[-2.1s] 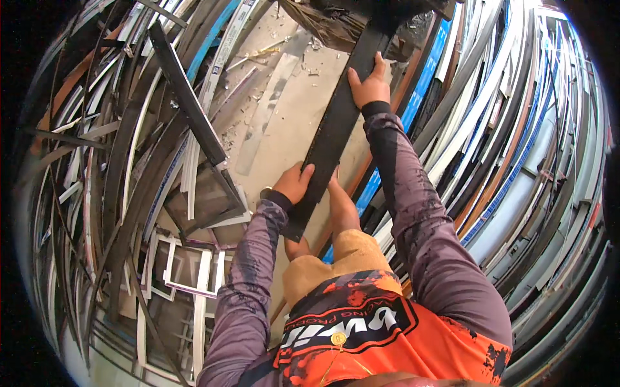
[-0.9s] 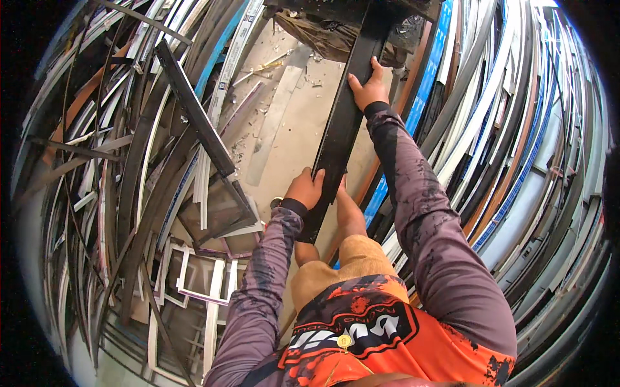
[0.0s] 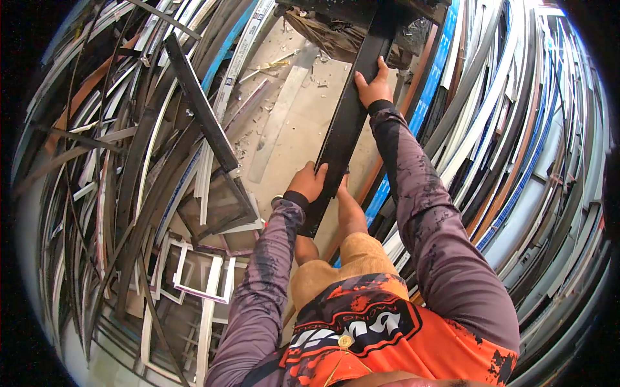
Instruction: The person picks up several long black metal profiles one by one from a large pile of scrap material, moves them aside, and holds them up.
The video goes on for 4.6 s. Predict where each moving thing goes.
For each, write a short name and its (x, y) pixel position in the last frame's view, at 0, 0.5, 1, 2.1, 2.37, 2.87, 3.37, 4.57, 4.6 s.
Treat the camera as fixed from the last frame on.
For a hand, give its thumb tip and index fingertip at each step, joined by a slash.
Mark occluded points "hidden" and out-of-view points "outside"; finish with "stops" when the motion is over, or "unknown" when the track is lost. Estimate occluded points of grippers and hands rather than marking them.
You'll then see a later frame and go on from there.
short black metal profile bundle: (349, 118) (323, 148) (218, 205) (329, 131) (337, 118) (351, 110) (348, 114) stops
left hand: (325, 165)/(314, 173) (290, 218)/(278, 208) (211, 259)/(207, 246) (304, 182)/(291, 181) (312, 165)/(304, 163) (326, 167)/(316, 165) (324, 157)/(313, 160) stops
right hand: (357, 75)/(384, 59) (319, 122)/(357, 103) (211, 233)/(235, 191) (332, 116)/(336, 130) (344, 101)/(344, 114) (356, 98)/(361, 100) (357, 88)/(361, 92) stops

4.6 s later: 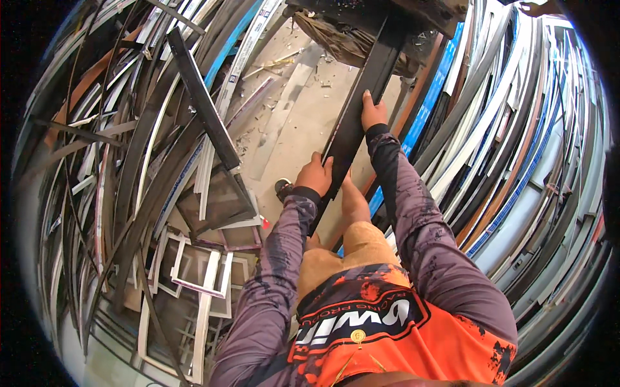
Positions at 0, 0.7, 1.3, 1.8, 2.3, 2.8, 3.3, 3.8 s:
short black metal profile bundle: (352, 121) (345, 128) (254, 189) (202, 168) (233, 69) (230, 42) (228, 50) (228, 50)
long black metal profile: (202, 101) (202, 101) (202, 101) (202, 101) (202, 101) (202, 101) (189, 68) (181, 89)
left hand: (330, 159)/(319, 161) (314, 177)/(304, 177) (259, 285)/(238, 262) (206, 208)/(202, 211) (225, 88)/(223, 91) (231, 68)/(215, 65) (214, 107)/(198, 113) (202, 110)/(184, 115)
right hand: (365, 92)/(365, 95) (351, 110)/(353, 114) (251, 200)/(247, 192) (292, 144)/(298, 133) (345, 185)/(351, 185) (358, 202)/(361, 203) (353, 180)/(357, 182) (344, 170)/(347, 170)

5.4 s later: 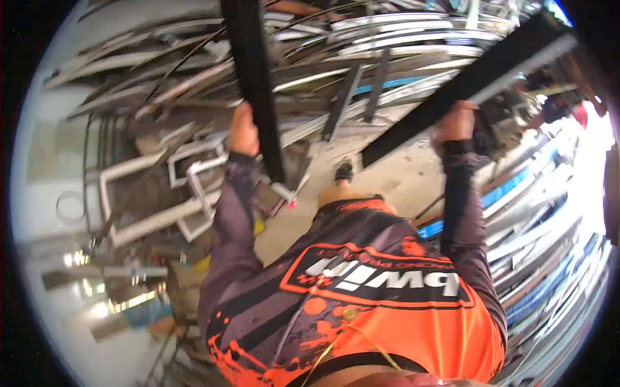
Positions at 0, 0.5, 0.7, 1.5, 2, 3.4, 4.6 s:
long black metal profile: (463, 87) (506, 132) (493, 135) (419, 132) (233, 151) (422, 123) (422, 104)
long black metal profile: (254, 73) (226, 106) (212, 107) (238, 114) (279, 119) (384, 148) (388, 142)
left hand: (249, 110)/(250, 103) (222, 113)/(220, 111) (211, 122)/(210, 118) (240, 145)/(238, 137) (287, 151)/(288, 141) (330, 167)/(327, 167) (341, 160)/(337, 159)
right hand: (438, 110)/(442, 108) (536, 131)/(546, 110) (541, 142)/(541, 113) (439, 130)/(459, 111) (263, 84)/(289, 65) (401, 135)/(400, 142) (411, 129)/(408, 133)

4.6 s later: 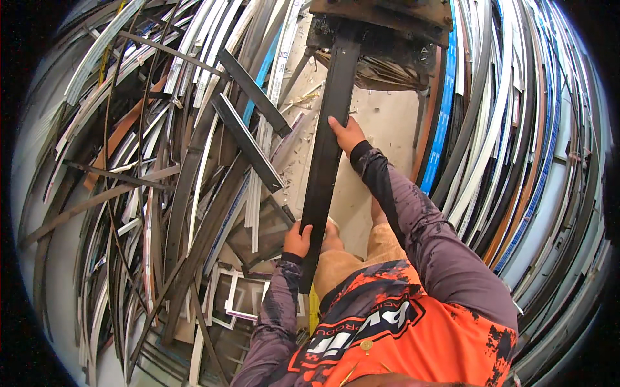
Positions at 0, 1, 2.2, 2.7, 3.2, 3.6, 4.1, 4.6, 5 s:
long black metal profile: (325, 155) (328, 162) (314, 156) (328, 156) (331, 155) (332, 156) (331, 159) (316, 146) (324, 165)
long black metal profile: (325, 155) (328, 162) (314, 156) (328, 156) (331, 155) (332, 156) (331, 159) (316, 146) (324, 165)
left hand: (310, 224)/(305, 222) (316, 223)/(310, 220) (297, 221)/(292, 217) (315, 216)/(309, 214) (318, 212)/(312, 213) (319, 211)/(312, 209) (314, 218)/(309, 215) (309, 184)/(304, 181) (311, 196)/(307, 195)
right hand: (330, 117)/(331, 119) (335, 117)/(337, 120) (322, 117)/(328, 119) (336, 109)/(336, 113) (338, 107)/(338, 111) (339, 107)/(338, 110) (340, 112)/(338, 117) (320, 175)/(326, 179) (326, 158)/(331, 159)

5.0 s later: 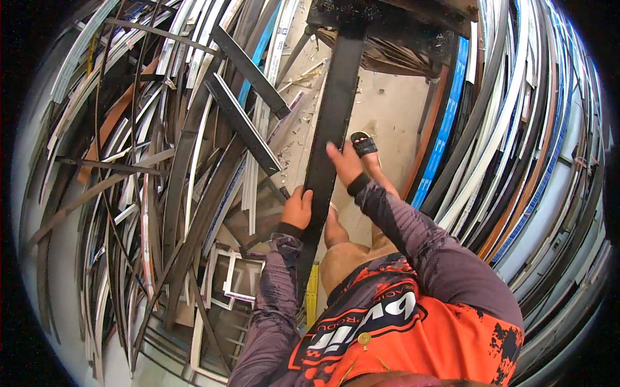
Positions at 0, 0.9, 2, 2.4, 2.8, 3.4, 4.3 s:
long black metal profile: (325, 155) (326, 142) (330, 137) (330, 136) (325, 144) (290, 215) (248, 285)
long black metal profile: (325, 155) (326, 142) (330, 137) (330, 136) (325, 144) (290, 215) (248, 285)
left hand: (309, 189)/(305, 185) (312, 176)/(308, 173) (316, 163)/(311, 165) (317, 163)/(311, 162) (316, 165)/(310, 165) (284, 272)/(278, 261) (276, 341)/(265, 330)
right hand: (327, 148)/(332, 147) (332, 122)/(338, 126) (337, 111)/(338, 116) (338, 111)/(338, 115) (335, 114)/(337, 117) (287, 212)/(284, 191) (277, 315)/(271, 277)

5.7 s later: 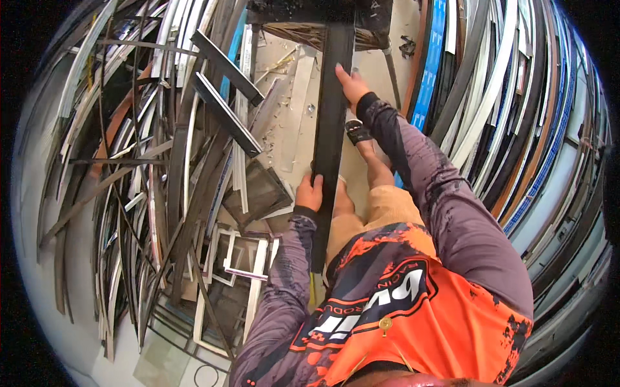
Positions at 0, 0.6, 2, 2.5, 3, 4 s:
long black metal profile: (330, 140) (337, 105) (343, 118) (341, 116) (348, 112) (347, 115)
long black metal profile: (330, 140) (337, 105) (343, 118) (341, 116) (348, 112) (347, 115)
left hand: (320, 175)/(315, 172) (323, 183)/(306, 175) (330, 163)/(324, 163) (324, 159)/(318, 161) (331, 156)/(325, 161) (330, 158)/(324, 163)
right hand: (338, 65)/(340, 79) (326, 106)/(336, 97) (354, 71)/(355, 88) (351, 63)/(356, 81) (359, 59)/(367, 79) (359, 61)/(368, 79)

